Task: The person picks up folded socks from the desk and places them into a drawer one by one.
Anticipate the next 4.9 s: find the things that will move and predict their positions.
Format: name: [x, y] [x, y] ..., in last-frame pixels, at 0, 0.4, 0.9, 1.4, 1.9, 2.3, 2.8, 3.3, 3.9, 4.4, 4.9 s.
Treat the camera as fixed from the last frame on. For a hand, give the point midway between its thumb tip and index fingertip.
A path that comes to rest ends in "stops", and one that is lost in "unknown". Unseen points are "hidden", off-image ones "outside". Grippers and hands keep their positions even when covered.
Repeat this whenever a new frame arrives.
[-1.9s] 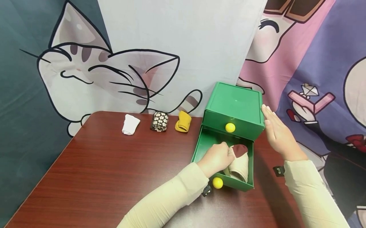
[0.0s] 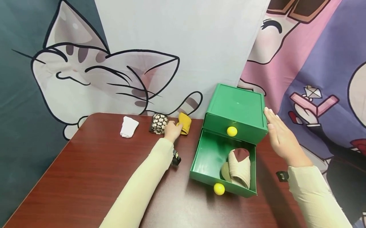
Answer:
yellow folded socks: [184, 124] [186, 124] [187, 124] [188, 124] [190, 124] [190, 126] [189, 125] [189, 125] [202, 134] [214, 145] [217, 153]
left hand: [178, 123] [182, 127] [182, 129] [183, 126] [187, 129] [188, 128] [188, 127] [186, 126] [198, 132] [210, 142] [213, 155]

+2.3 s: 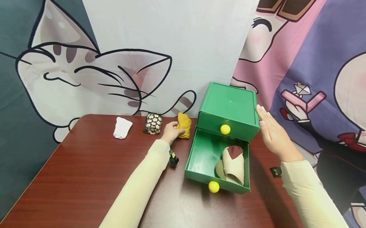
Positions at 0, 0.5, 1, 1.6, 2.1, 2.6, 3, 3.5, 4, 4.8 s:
yellow folded socks: [184, 125] [183, 124] [182, 124] [195, 133] [207, 143] [211, 151] [212, 154] [211, 153] [202, 156] [202, 156]
left hand: [182, 127] [182, 126] [180, 125] [192, 131] [204, 140] [207, 153] [208, 159] [205, 150] [202, 143] [203, 183]

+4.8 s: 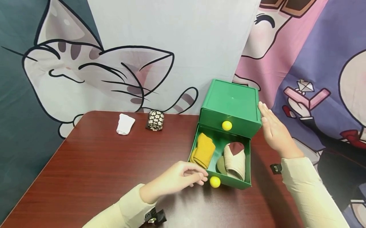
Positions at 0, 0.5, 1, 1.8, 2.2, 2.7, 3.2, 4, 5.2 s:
green drawer with yellow knob: [220, 160] [220, 160] [220, 160] [221, 154] [222, 149] [222, 143] [222, 139] stops
left hand: [205, 178] [210, 188] [214, 186] [218, 169] [218, 160] [220, 149] [221, 142] [216, 145] [216, 156]

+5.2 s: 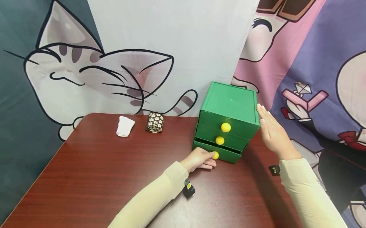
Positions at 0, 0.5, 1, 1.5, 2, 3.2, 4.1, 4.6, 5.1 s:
green drawer with yellow knob: [217, 152] [217, 158] [216, 165] [215, 171] stops
left hand: [216, 157] [214, 171] [211, 187] [209, 200] [207, 202] [155, 119] [149, 122] [153, 123] [156, 124]

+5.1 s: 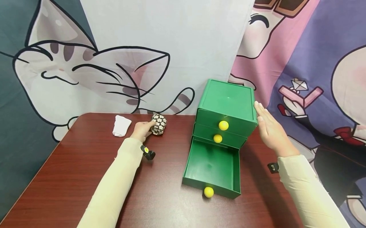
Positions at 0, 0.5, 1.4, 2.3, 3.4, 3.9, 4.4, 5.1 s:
dark floral folded socks: [159, 124] [162, 123] [182, 136] [214, 157] [225, 166] stops
left hand: [153, 123] [157, 123] [175, 136] [206, 156] [218, 159] [223, 163] [221, 161] [166, 128]

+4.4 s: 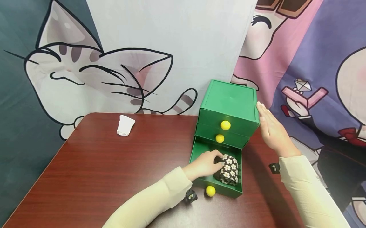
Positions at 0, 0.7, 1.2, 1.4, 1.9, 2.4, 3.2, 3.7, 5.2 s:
white folded socks: [125, 125] [125, 125] [125, 125] [125, 125] [125, 125] [129, 126] [134, 129] [146, 128] [196, 148]
left hand: [223, 161] [168, 127] [125, 119] [116, 118] [114, 120] [120, 124] [129, 128] [140, 126] [191, 144]

